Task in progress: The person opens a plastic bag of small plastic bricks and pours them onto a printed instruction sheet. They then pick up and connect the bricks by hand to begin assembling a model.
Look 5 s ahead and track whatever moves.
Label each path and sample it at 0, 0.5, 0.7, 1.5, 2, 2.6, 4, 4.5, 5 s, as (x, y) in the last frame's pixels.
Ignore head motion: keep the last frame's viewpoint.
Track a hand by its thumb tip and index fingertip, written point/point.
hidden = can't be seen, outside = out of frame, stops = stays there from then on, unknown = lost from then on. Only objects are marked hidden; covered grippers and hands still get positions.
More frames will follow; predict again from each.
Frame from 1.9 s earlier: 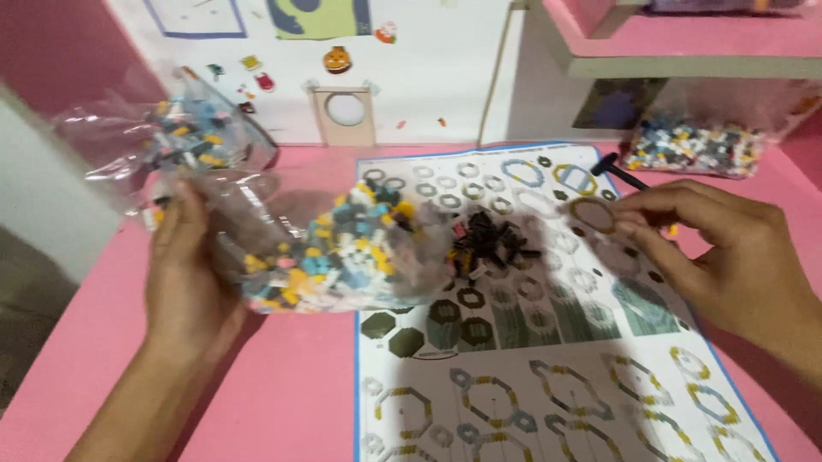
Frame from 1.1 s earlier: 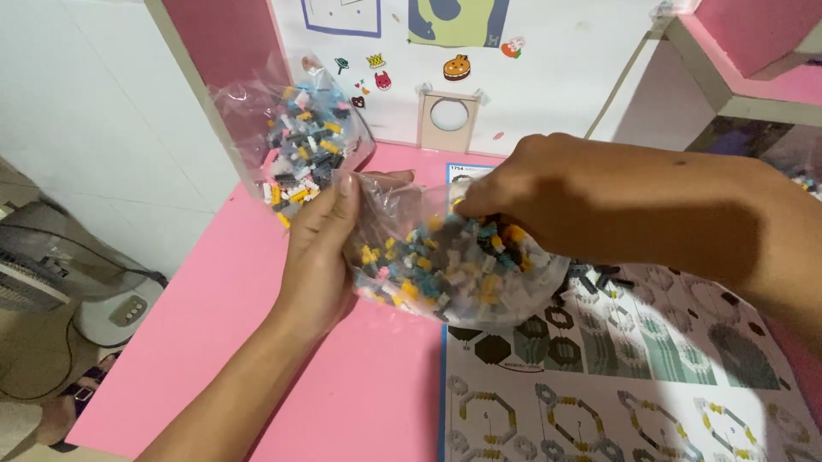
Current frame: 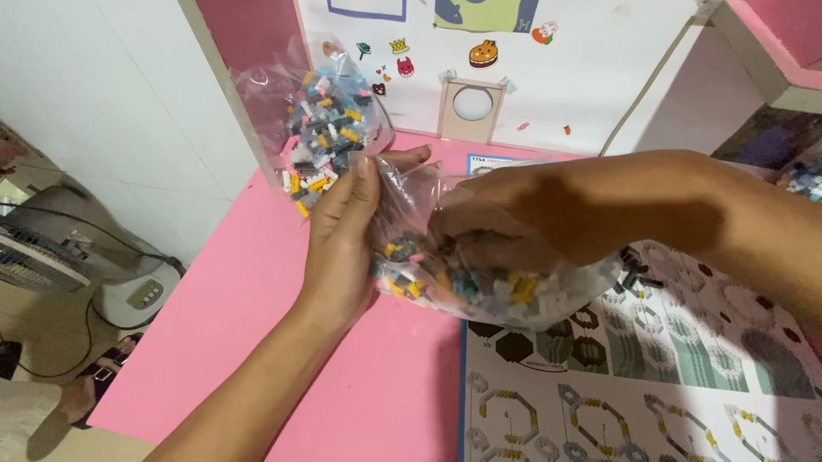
clear plastic bag of mixed bricks: (478, 254) (481, 255) (480, 251) (458, 245) (434, 248) (431, 248) (773, 248) outside outside
handful of mixed-color bricks: hidden hidden hidden (790, 199) (814, 277) (796, 293) hidden hidden outside
left hand: (367, 161)/(420, 159) (368, 160)/(422, 168) (367, 161)/(420, 170) (365, 161)/(409, 164) (361, 159)/(402, 168) (363, 160)/(399, 164) (651, 116)/(661, 132) outside outside/(811, 247)
right hand: (468, 253)/(447, 250) (446, 239)/(470, 252) (457, 244)/(474, 243) (736, 209)/(731, 213) (788, 268)/(803, 269) outside/(795, 257) outside/(819, 179) outside outside

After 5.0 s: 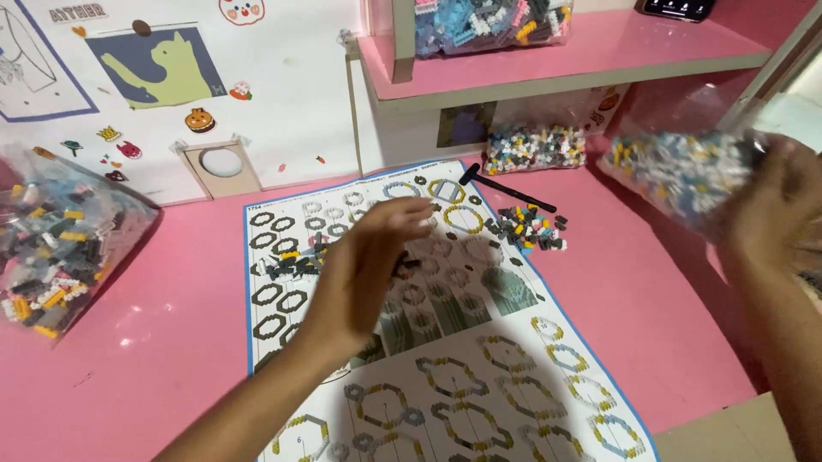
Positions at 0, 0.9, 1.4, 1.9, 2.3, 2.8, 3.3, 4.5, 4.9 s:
clear plastic bag of mixed bricks: (683, 169) (598, 160) (598, 160) (598, 160) (598, 160) (598, 160) (598, 160) hidden hidden
pile of mostly black bricks: (315, 261) (315, 261) (315, 261) (320, 255) (321, 253) (320, 255) (322, 257) (311, 243) (322, 240)
left hand: (405, 222)/(432, 206) (290, 278)/(290, 246) (281, 290)/(279, 255) (274, 285)/(265, 257) (266, 265)/(270, 250) (252, 252)/(260, 239) (301, 315)/(308, 304) (279, 293)/(288, 296) (284, 295)/(300, 296)
right hand: (786, 143)/(756, 144) (741, 120)/(710, 111) (390, 279)/(390, 269) (369, 334)/(334, 309) (378, 311)/(347, 279) (381, 303)/(349, 258) (380, 291)/(358, 279) (324, 279)/(317, 286) (350, 281)/(339, 283)

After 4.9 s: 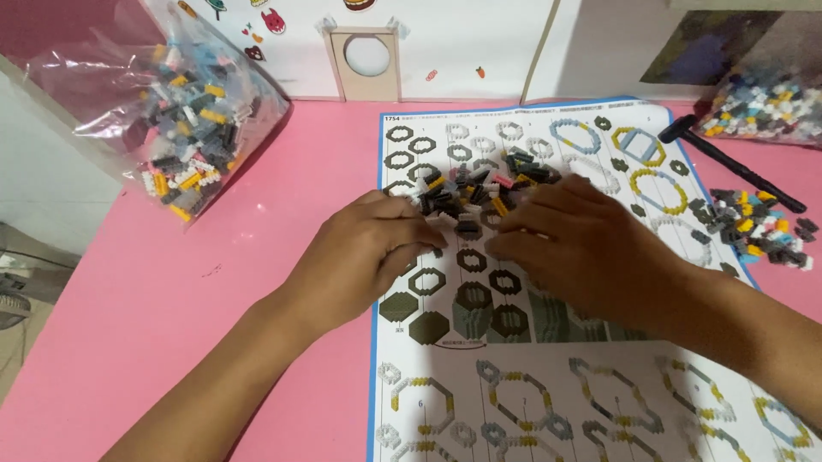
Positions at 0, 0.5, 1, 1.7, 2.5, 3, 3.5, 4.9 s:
small black brick: hidden (448, 251) (450, 248) (448, 249) (446, 251) (435, 261) (424, 270) (486, 305)
small black brick: hidden hidden (514, 253) (514, 253) (514, 253) (514, 253) hidden (498, 298)
left hand: (427, 243)/(443, 247) (439, 247)/(460, 246) (441, 245)/(455, 239) (423, 236)/(440, 238) (448, 257)/(450, 251) (438, 257)/(440, 262) (425, 274)/(428, 277) (474, 307)/(486, 302)
right hand: (506, 245)/(493, 245) (518, 256)/(506, 249) (551, 259)/(528, 242) (585, 316)/(563, 285) (715, 251)/(691, 220) (553, 300)/(533, 284) (495, 286)/(476, 272) (512, 308)/(502, 292)

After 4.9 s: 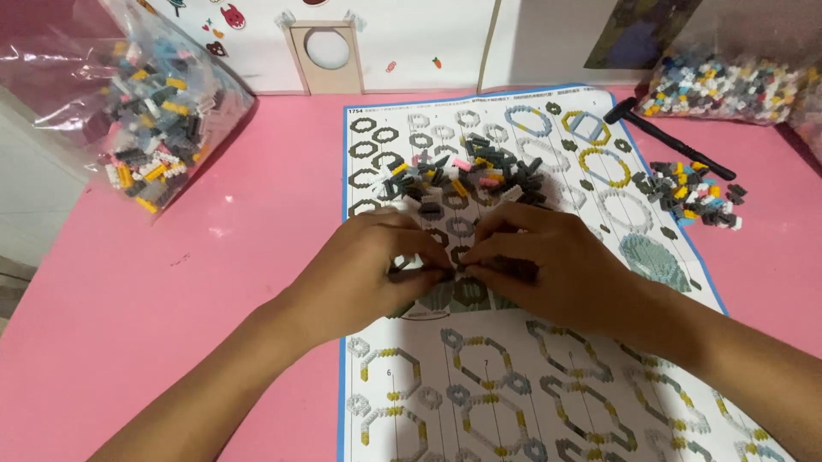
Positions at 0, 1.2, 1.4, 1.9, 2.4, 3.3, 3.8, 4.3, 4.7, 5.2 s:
small black brick: (461, 268) (459, 258) (459, 259) (459, 261) (467, 261) (458, 265) (457, 265) (456, 267) (455, 268) (443, 272)
left hand: (437, 276)/(448, 271) (442, 273)/(442, 267) (443, 272)/(440, 268) (442, 273)/(439, 270) (443, 272)/(438, 270) (441, 271)/(440, 269) (444, 272)/(441, 269) (442, 274)/(442, 271) (442, 275)/(449, 272) (419, 260)/(455, 254)

